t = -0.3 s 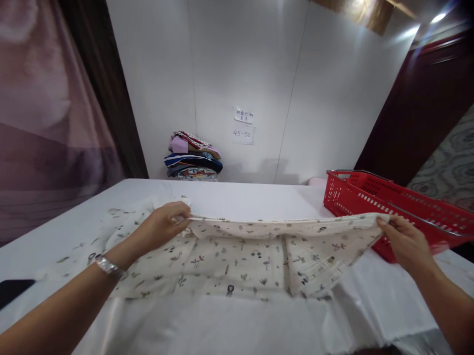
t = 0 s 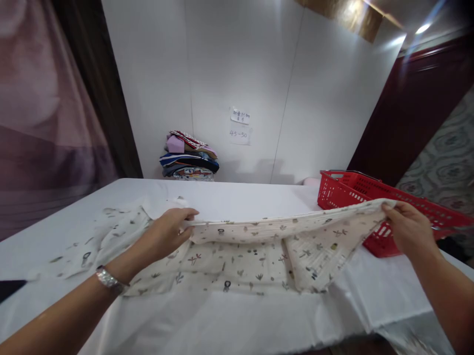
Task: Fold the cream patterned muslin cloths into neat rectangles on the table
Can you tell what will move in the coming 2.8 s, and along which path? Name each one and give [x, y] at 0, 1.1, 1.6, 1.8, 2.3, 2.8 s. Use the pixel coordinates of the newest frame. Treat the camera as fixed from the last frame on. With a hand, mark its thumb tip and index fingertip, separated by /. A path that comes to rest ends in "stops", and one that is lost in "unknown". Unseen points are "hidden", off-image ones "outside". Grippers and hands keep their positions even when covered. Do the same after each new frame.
cream patterned muslin cloth: [226, 254] [229, 269] [245, 233] [237, 169] [255, 188] [240, 223]
left hand: [193, 227]/[197, 219] [189, 276]/[188, 280] [200, 186]/[197, 189] [205, 111]/[193, 115] [218, 195]/[218, 197] [230, 255]/[232, 261]

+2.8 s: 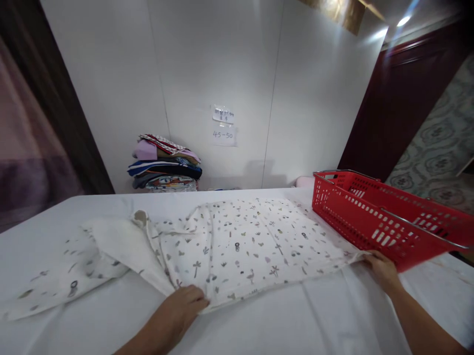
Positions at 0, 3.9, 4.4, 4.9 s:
cream patterned muslin cloth: [218, 251] [196, 274] [186, 279] [189, 283]
left hand: [201, 306]/[205, 312] outside outside outside

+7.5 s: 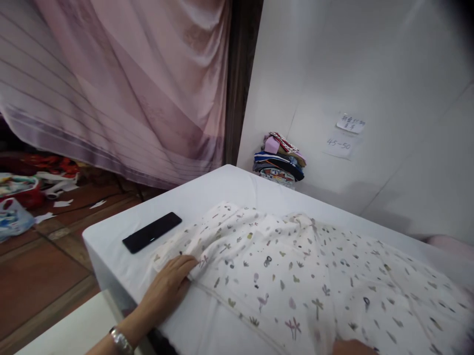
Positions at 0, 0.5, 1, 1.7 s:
cream patterned muslin cloth: [304, 276] [276, 267] [279, 254] [261, 265]

